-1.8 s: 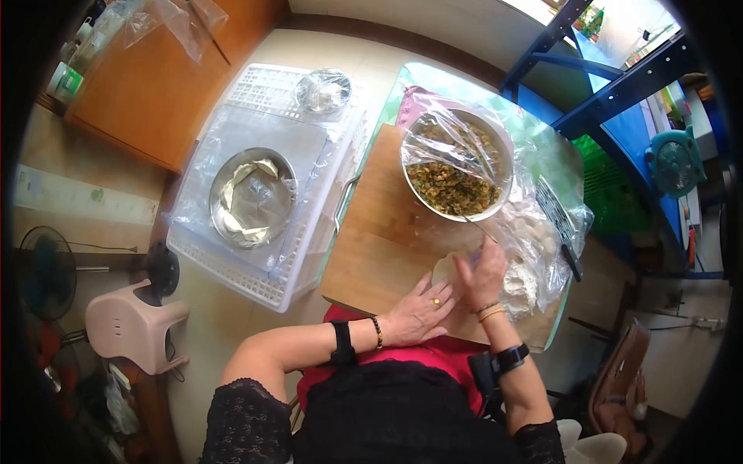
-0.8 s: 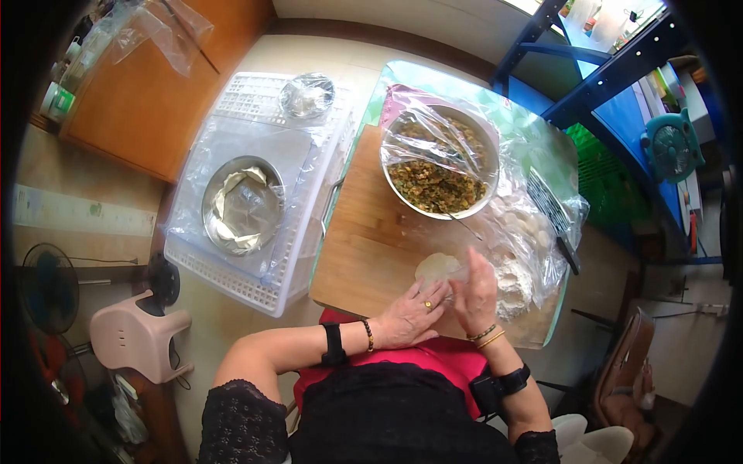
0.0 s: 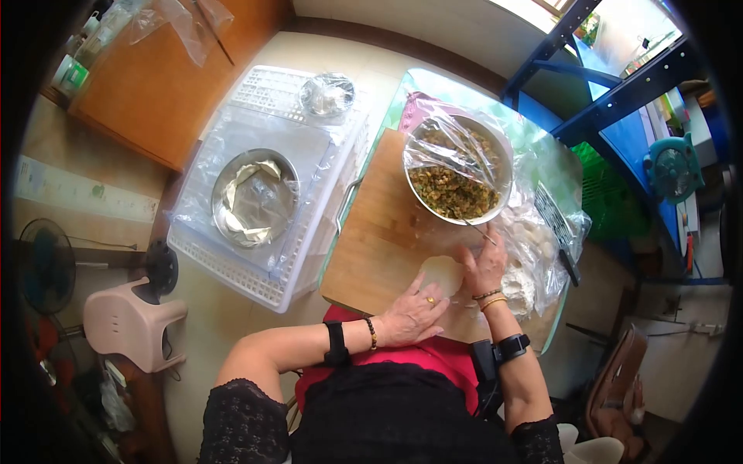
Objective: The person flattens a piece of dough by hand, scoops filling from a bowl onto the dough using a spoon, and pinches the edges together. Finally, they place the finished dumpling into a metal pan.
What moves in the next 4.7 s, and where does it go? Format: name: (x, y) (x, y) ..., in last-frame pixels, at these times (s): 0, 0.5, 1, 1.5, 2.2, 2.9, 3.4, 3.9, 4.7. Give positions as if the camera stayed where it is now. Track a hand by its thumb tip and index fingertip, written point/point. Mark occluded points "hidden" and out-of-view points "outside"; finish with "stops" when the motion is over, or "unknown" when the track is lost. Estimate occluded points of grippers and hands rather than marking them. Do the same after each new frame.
round dough wrapper: (441, 276) (430, 271) (442, 277) (436, 275) (427, 271) (442, 279) stops
small clear glass: (472, 258) (467, 251) (460, 285) hidden hidden (465, 279) (460, 283) (481, 267) (495, 260)
left hand: (437, 331)/(446, 300) (432, 326)/(438, 294) (431, 337)/(445, 312) (426, 331)/(438, 305) (419, 326)/(432, 298) (434, 332)/(447, 303) (435, 329)/(443, 299) (443, 316)/(448, 289) (403, 279)/(405, 288)
right hand: (462, 248)/(488, 221) (459, 247)/(491, 221) (450, 287)/(464, 255) (440, 278)/(460, 245) (433, 273)/(448, 238) (458, 285)/(476, 251) (453, 276)/(474, 245) (475, 263)/(502, 234) (429, 307)/(432, 304)

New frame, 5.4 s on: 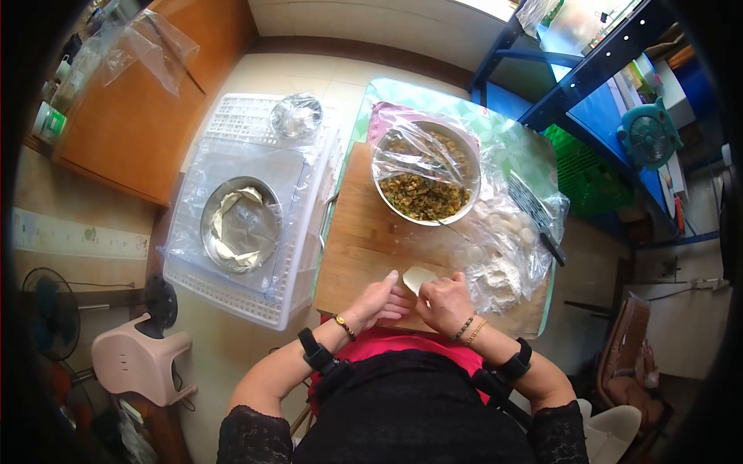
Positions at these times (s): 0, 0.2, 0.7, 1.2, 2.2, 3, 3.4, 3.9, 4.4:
round dough wrapper: (419, 280) (422, 282) (409, 289) (411, 270) (399, 266) (380, 234) (386, 219) (414, 213) (414, 213)
metal spoon: (453, 230) (453, 230) (453, 230) (453, 230) (462, 195) (452, 224) (462, 224) (470, 218) (453, 225)
left hand: (393, 270)/(403, 293) (413, 270)/(422, 285) (400, 277)/(409, 280) (399, 248)/(430, 252) (392, 248)/(416, 248) (370, 218)/(395, 214) (376, 203)/(395, 196) (400, 185)/(423, 186) (395, 184)/(422, 189)
right hand: (422, 297)/(429, 301) (420, 303)/(429, 305) (442, 302)/(451, 301) (461, 259)/(472, 232) (465, 197)/(466, 203) (476, 221)/(468, 224) (485, 226)/(477, 225) (492, 230)/(485, 224) (468, 251)/(471, 239)

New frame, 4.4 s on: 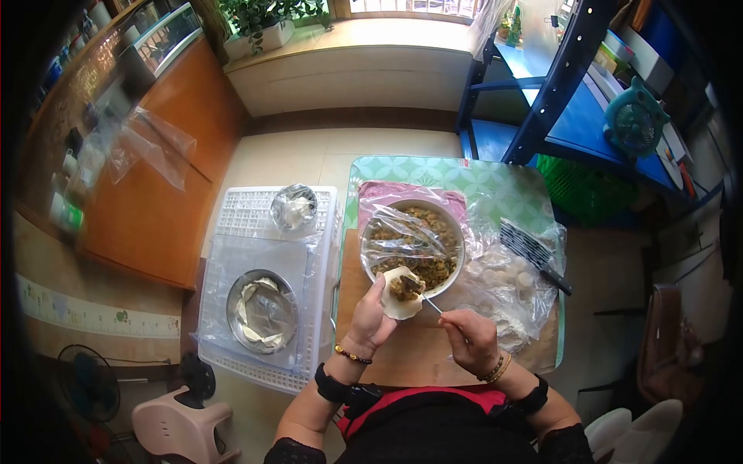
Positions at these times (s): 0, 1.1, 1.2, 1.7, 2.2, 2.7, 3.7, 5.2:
round dough wrapper: (401, 293) (393, 290) (394, 290) (393, 292) (394, 294) (394, 295) (393, 318) (419, 355)
left hand: (379, 273)/(406, 270) (365, 275)/(394, 265) (365, 275)/(392, 264) (364, 276)/(396, 265) (366, 277)/(399, 267) (365, 279)/(398, 268) (361, 298)/(402, 293) (397, 337)/(427, 333)
right hand: (445, 326)/(445, 317) (452, 321)/(452, 313) (449, 320)/(449, 312) (441, 320)/(438, 313) (440, 329)/(440, 320) (440, 327)/(439, 318) (443, 309)/(437, 303) (437, 347)/(437, 346)

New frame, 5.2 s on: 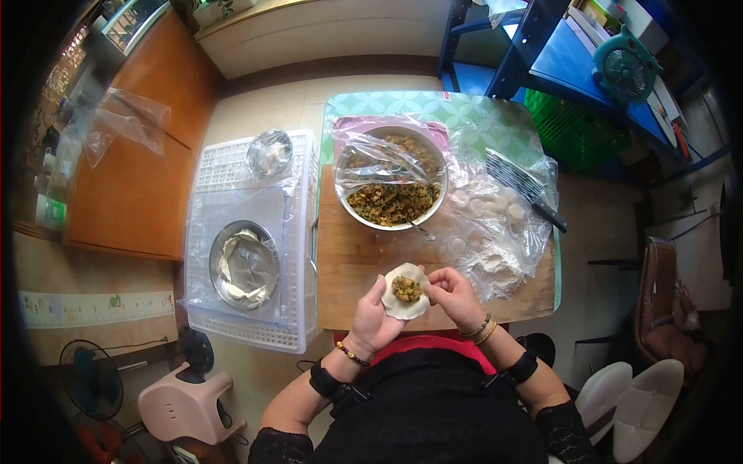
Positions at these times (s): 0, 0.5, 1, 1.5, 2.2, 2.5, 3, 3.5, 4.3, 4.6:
round dough wrapper: (405, 292) (409, 299) (409, 306) (410, 311) (414, 310) (415, 312) (412, 319) (408, 314) (415, 317) (415, 316)
left hand: (380, 273)/(413, 267) (392, 282)/(415, 276) (393, 280)/(420, 284) (393, 280)/(424, 292) (395, 279)/(428, 291) (398, 281)/(429, 293) (404, 287)/(423, 301) (392, 275)/(427, 296) (401, 281)/(432, 301) (398, 280)/(430, 296)
right hand: (425, 283)/(424, 282) (425, 289)/(425, 287) (424, 294)/(427, 293) (425, 297)/(429, 297) (430, 291)/(431, 293) (428, 293)/(430, 291) (420, 303)/(425, 301) (421, 301)/(425, 296) stops

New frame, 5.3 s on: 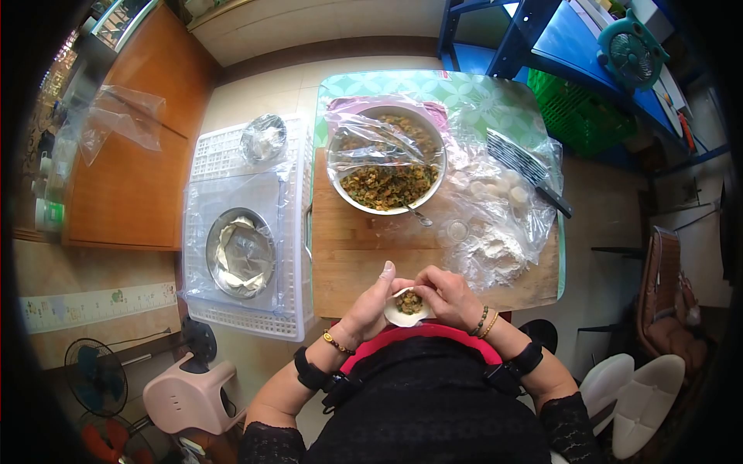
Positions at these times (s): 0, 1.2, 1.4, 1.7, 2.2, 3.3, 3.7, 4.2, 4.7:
round dough wrapper: (406, 306) (402, 294) (404, 297) (406, 302) (410, 300) (411, 289) stops
left hand: (388, 264)/(425, 286) (372, 259)/(413, 269) (377, 262)/(417, 274) (382, 262)/(425, 278) (387, 261)/(430, 281) (418, 300)/(423, 269) (421, 297)/(421, 274) (420, 296)/(423, 277) (411, 294)/(417, 273)
right hand: (415, 291)/(418, 284) (421, 284)/(427, 285) (422, 282)/(427, 284) (422, 283)/(427, 282) (421, 284)/(422, 278) (426, 297)/(428, 287) (427, 291)/(428, 278) (430, 290)/(433, 281) (436, 293)/(443, 285)

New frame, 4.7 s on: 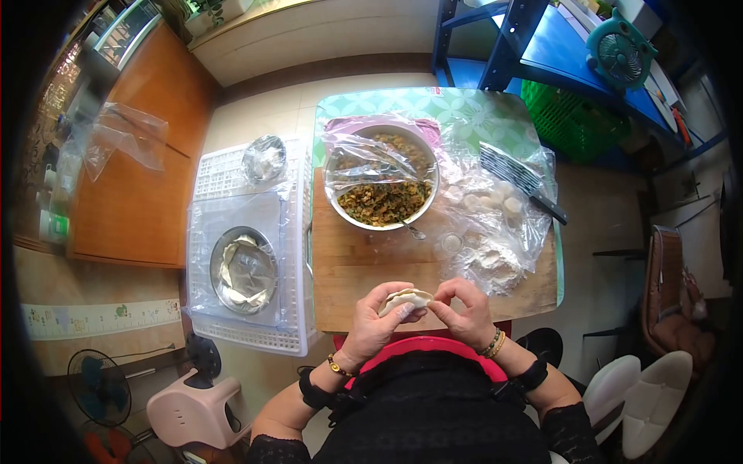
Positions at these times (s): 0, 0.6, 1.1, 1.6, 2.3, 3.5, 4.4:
round dough wrapper: (405, 302) (405, 309) (408, 309) (411, 307) stops
left hand: (407, 305)/(412, 285) (415, 317)/(421, 293) (416, 315)/(422, 296) (413, 308)/(420, 295) (416, 311)/(423, 296) (426, 326)/(431, 309) (424, 319)/(433, 304)
right hand: (431, 303)/(438, 296) (429, 308)/(423, 298) (428, 313)/(431, 310) (427, 316)/(433, 296) (432, 307)/(436, 302) (429, 315)/(437, 308) (426, 315)/(430, 307)

